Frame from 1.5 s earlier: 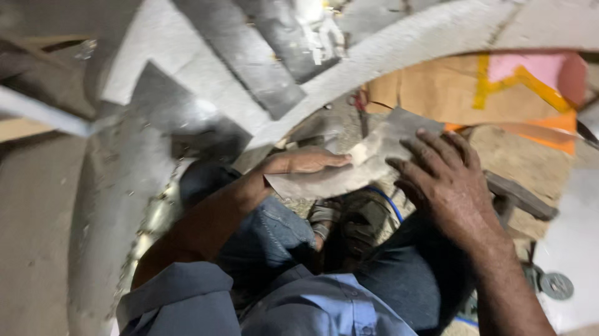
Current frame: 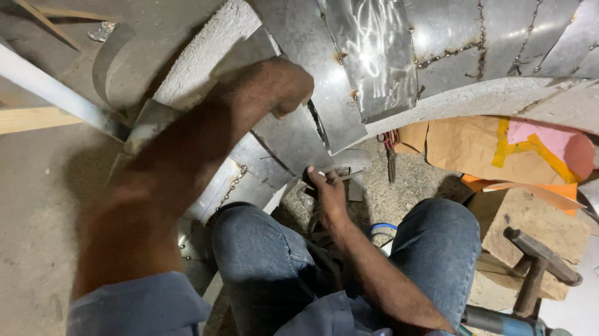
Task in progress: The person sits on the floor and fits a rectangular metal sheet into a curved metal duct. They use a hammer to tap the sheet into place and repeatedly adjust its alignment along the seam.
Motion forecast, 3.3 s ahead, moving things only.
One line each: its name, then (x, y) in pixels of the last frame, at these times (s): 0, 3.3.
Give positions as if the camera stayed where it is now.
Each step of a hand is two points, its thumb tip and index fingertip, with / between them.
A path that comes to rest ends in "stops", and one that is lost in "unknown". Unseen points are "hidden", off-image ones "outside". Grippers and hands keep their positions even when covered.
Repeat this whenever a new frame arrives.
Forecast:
rectangular metal sheet: (285, 126) (280, 109)
left hand: (279, 110)/(296, 99) (220, 72)/(214, 71)
right hand: (311, 169)/(313, 169) (319, 158)/(316, 161)

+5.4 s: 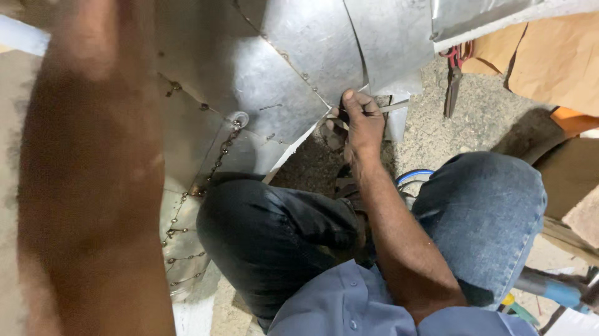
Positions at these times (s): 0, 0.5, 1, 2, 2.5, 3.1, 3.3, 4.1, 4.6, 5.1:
rectangular metal sheet: (314, 39) (304, 14) (301, 15) (299, 29) outside outside outside outside outside outside
right hand: (349, 92)/(349, 99) (352, 89)/(351, 94) (349, 84)/(348, 97) (345, 85)/(347, 99) (344, 84)/(343, 96) (354, 79)/(352, 92) (355, 81)/(353, 93) (350, 81)/(348, 94) (346, 83)/(346, 96) (344, 82)/(343, 96)

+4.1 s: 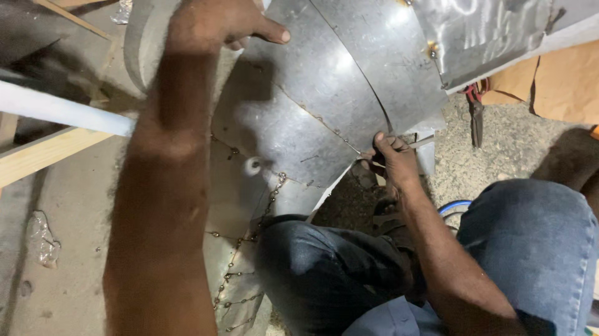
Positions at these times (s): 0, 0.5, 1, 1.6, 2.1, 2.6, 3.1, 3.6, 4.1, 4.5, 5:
rectangular metal sheet: (320, 75) (317, 80) (311, 78) (319, 68) (318, 72) (316, 69) (322, 65) (316, 68) (310, 67) stops
left hand: (287, 37)/(257, 14) (281, 38)/(254, 20) (281, 42)/(253, 22) (283, 34)/(250, 21) (286, 34)/(245, 1) (288, 32)/(249, 4) (281, 30)/(253, 15) (277, 30)/(253, 15) (269, 31)/(248, 16) stops
right hand: (379, 134)/(379, 144) (376, 136)/(377, 147) (374, 136)/(374, 147) (375, 133)/(376, 142) (380, 132)/(380, 138) (381, 130)/(380, 137) (382, 126)/(381, 132) (380, 128)/(380, 137) (375, 130)/(374, 139) stops

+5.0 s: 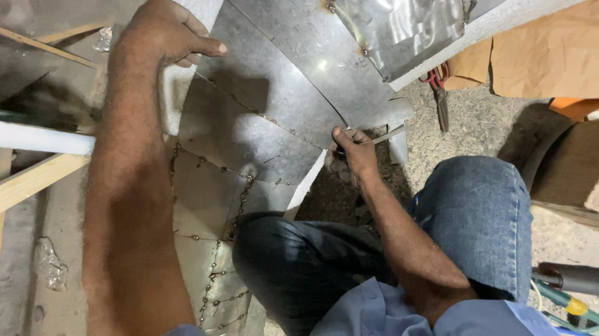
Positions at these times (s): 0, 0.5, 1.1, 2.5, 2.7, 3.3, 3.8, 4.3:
rectangular metal sheet: (267, 79) (266, 81) (271, 76) (262, 86) stops
left hand: (219, 53)/(201, 40) (218, 52)/(199, 43) (224, 50)/(203, 36) (213, 57)/(187, 44) (206, 59)/(178, 48) (206, 56)/(181, 43) (210, 54)/(185, 42) (208, 55)/(176, 49)

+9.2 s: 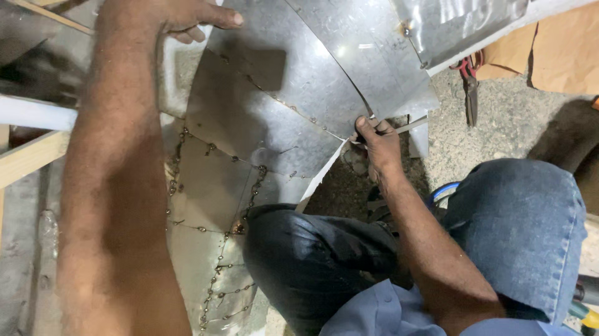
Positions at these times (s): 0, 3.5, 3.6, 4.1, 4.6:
rectangular metal sheet: (288, 63) (302, 67) (300, 61) (297, 56) (306, 55)
left hand: (237, 25)/(204, 13) outside outside outside outside
right hand: (360, 119)/(363, 127) (359, 114)/(360, 124) (358, 113)/(361, 123) (363, 110)/(364, 120) (369, 107)/(368, 118)

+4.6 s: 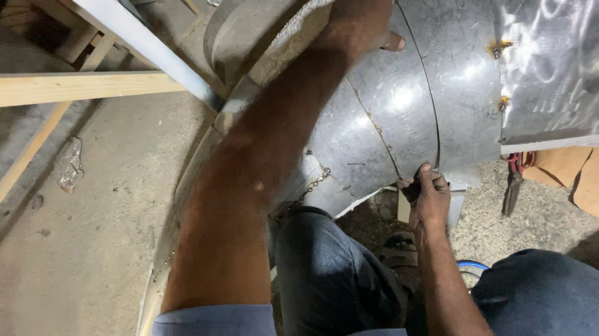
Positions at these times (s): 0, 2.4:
rectangular metal sheet: (398, 103) (384, 104)

